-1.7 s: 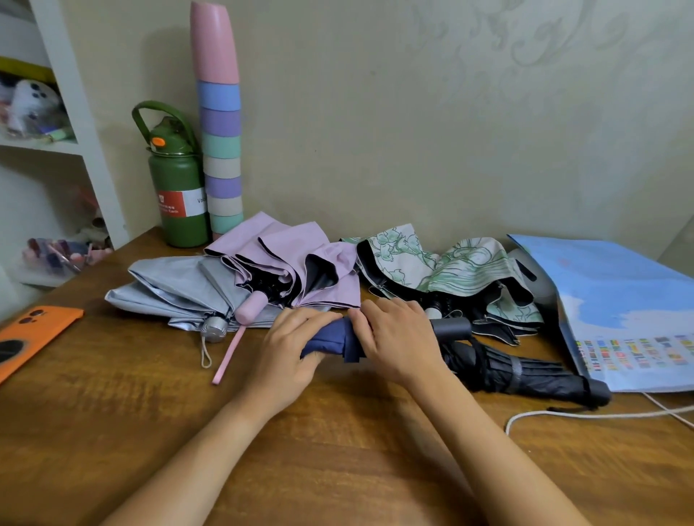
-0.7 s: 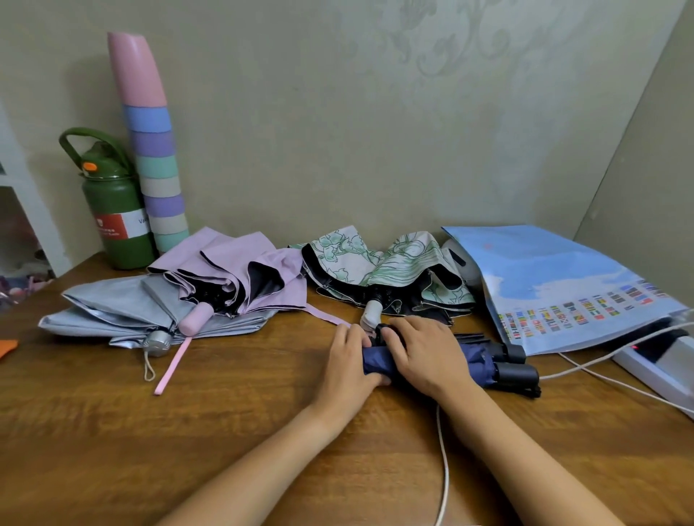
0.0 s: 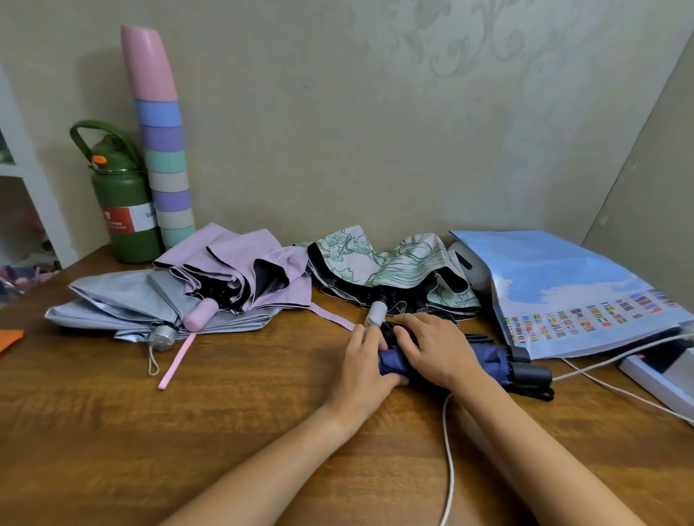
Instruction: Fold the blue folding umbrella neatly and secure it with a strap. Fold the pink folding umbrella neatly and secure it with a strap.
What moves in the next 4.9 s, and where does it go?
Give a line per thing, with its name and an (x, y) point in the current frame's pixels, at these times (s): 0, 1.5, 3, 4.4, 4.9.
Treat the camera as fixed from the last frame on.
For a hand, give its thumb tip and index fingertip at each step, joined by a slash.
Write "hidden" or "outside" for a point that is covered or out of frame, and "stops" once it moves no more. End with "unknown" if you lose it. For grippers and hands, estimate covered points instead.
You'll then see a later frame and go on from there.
pink folding umbrella: (235, 272) (255, 279) (275, 325) (268, 336) (287, 273)
left hand: (409, 380)/(386, 349) (222, 303)/(214, 315) (218, 349)/(221, 341) (207, 328)/(223, 313) (277, 327)/(295, 320)
right hand: (398, 326)/(393, 319) (308, 335)/(302, 328) (307, 300)/(307, 284) (303, 334)/(297, 314) (309, 296)/(320, 277)

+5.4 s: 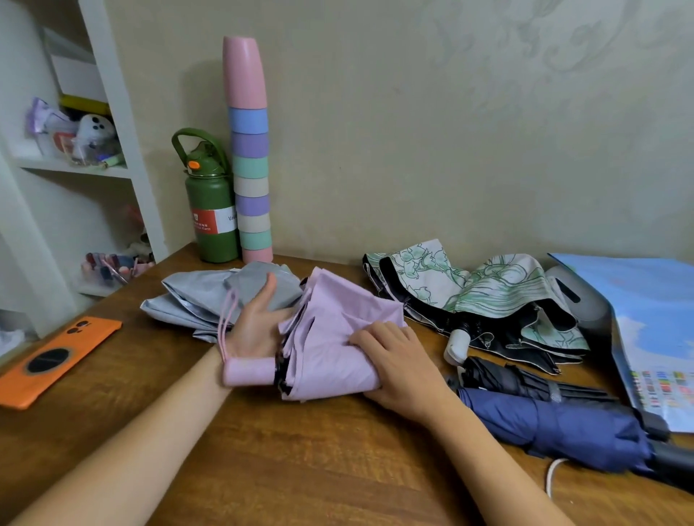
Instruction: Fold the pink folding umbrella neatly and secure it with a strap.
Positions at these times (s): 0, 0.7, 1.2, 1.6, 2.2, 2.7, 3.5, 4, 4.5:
pink folding umbrella: (336, 347) (340, 331) (342, 321) (348, 325) (351, 336) (349, 334) (346, 334) (346, 335) (348, 327)
left hand: (286, 270)/(325, 294) (313, 354)/(329, 275) (296, 322)/(297, 281) (300, 336)/(289, 325) (308, 350)/(312, 330) (306, 349)/(320, 352) (310, 329)/(306, 298) (284, 344)/(283, 331) (282, 322)/(294, 299)
right hand: (358, 382)/(352, 344) (382, 362)/(370, 339) (372, 342)/(384, 299) (399, 314)/(427, 291) (367, 368)/(358, 370) (344, 378)/(346, 343) (353, 356)/(351, 315) (362, 341)/(375, 305) (376, 334)/(384, 309)

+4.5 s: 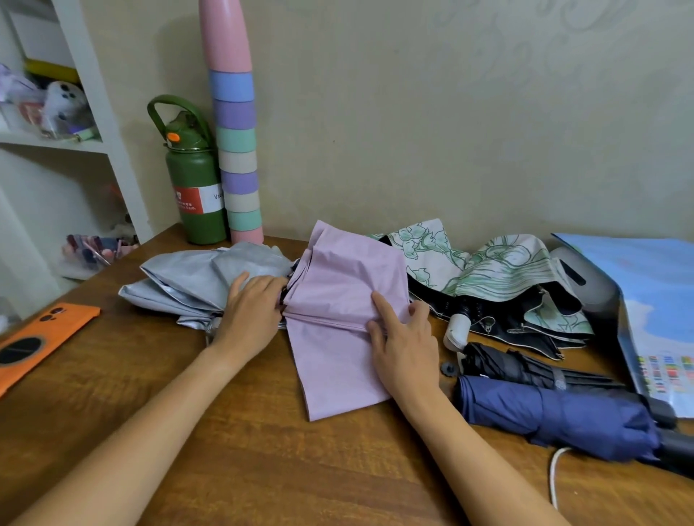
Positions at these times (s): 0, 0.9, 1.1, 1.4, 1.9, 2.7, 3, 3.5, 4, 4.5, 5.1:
left hand: (273, 307)/(286, 283) (315, 333)/(341, 300) (342, 341)/(355, 322) (337, 332)/(344, 317) (319, 314)/(293, 351) (329, 354)/(337, 336) (326, 356)/(327, 338) (324, 353)/(333, 330) (293, 349)/(312, 341) (305, 344)/(283, 324) (350, 386)/(367, 347)
right hand: (372, 320)/(380, 293) (373, 402)/(340, 360) (354, 367)/(352, 364) (358, 364)/(366, 343) (389, 335)/(390, 320) (405, 371)/(392, 379) (383, 361)/(372, 362) (366, 332)/(416, 264) (405, 363)/(378, 360) (366, 374)/(369, 336) (404, 340)/(389, 330)

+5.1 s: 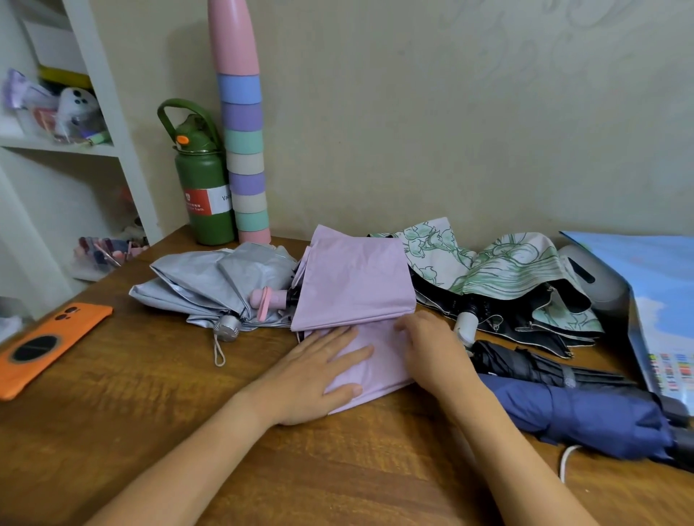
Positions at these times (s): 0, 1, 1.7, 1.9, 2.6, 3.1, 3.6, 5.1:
left hand: (358, 384)/(374, 345) (275, 284)/(322, 321) (317, 340)/(323, 319) (309, 340)/(323, 321) (348, 367)/(348, 317) (351, 380)/(350, 322) (350, 378)/(349, 322) (290, 303)/(284, 296)
right hand: (411, 338)/(396, 329) (404, 312)/(446, 262) (375, 341)/(364, 326) (359, 382)/(349, 338) (366, 347)/(378, 366) (389, 309)/(409, 268) (396, 311)/(396, 306) (383, 352)/(385, 352)

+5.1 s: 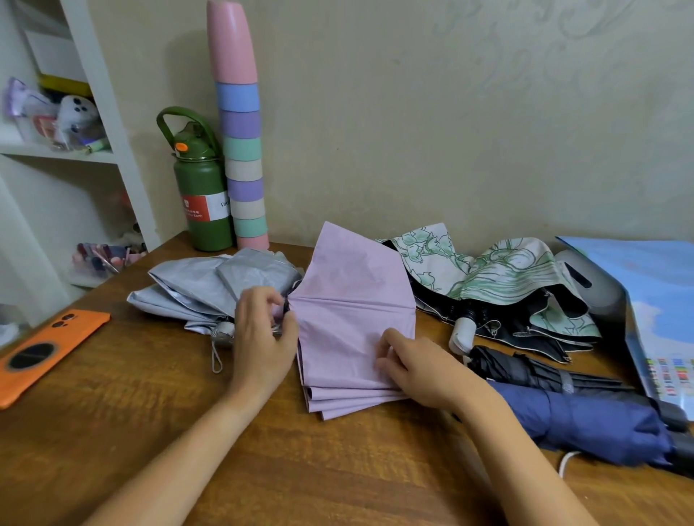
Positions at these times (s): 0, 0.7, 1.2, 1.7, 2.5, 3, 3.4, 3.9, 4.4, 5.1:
left hand: (288, 309)/(282, 302) (368, 399)/(377, 344) (366, 392)/(375, 342) (296, 308)/(318, 312) (305, 327)/(296, 303) (354, 375)/(364, 323) (343, 346)/(350, 312) (345, 346)/(368, 337) (348, 382)/(362, 333) (356, 385)/(363, 339)
right hand: (381, 358)/(383, 358) (402, 317)/(410, 291) (394, 297)/(423, 268) (400, 338)/(397, 331) (352, 384)/(346, 388) (369, 342)/(371, 348) (372, 359)/(394, 374) (387, 305)/(400, 290) (400, 298)/(412, 282) (402, 252)/(402, 264)

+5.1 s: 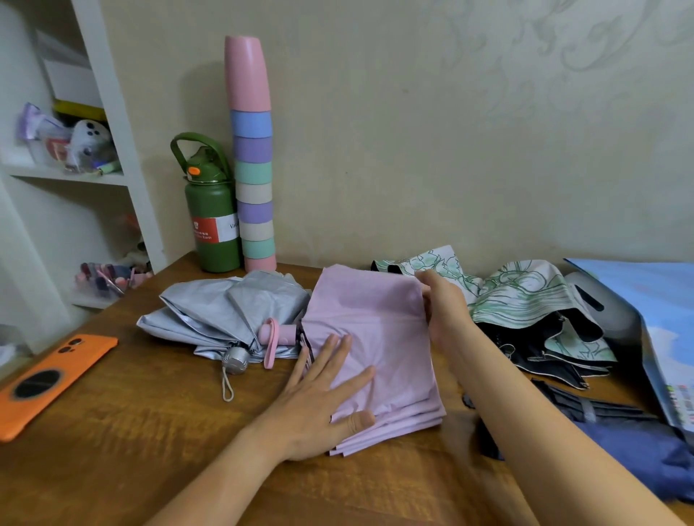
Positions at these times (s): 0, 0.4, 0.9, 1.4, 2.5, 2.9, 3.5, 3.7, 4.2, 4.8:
left hand: (373, 414)/(378, 365) (368, 403)/(375, 365) (340, 366)/(358, 358) (327, 369)/(344, 353) (332, 386)/(317, 371) (299, 370)/(304, 354) (298, 358)/(298, 363) (300, 363)/(303, 364) (298, 353)/(294, 349) (296, 351)/(295, 325)
right hand: (415, 275)/(414, 287) (404, 309)/(414, 278) (402, 353)/(407, 344) (378, 380)/(361, 362) (387, 379)/(376, 375) (380, 401)/(375, 386) (378, 395)/(377, 391) (380, 396)/(378, 393) (375, 406)/(375, 402) (374, 420)/(380, 417)

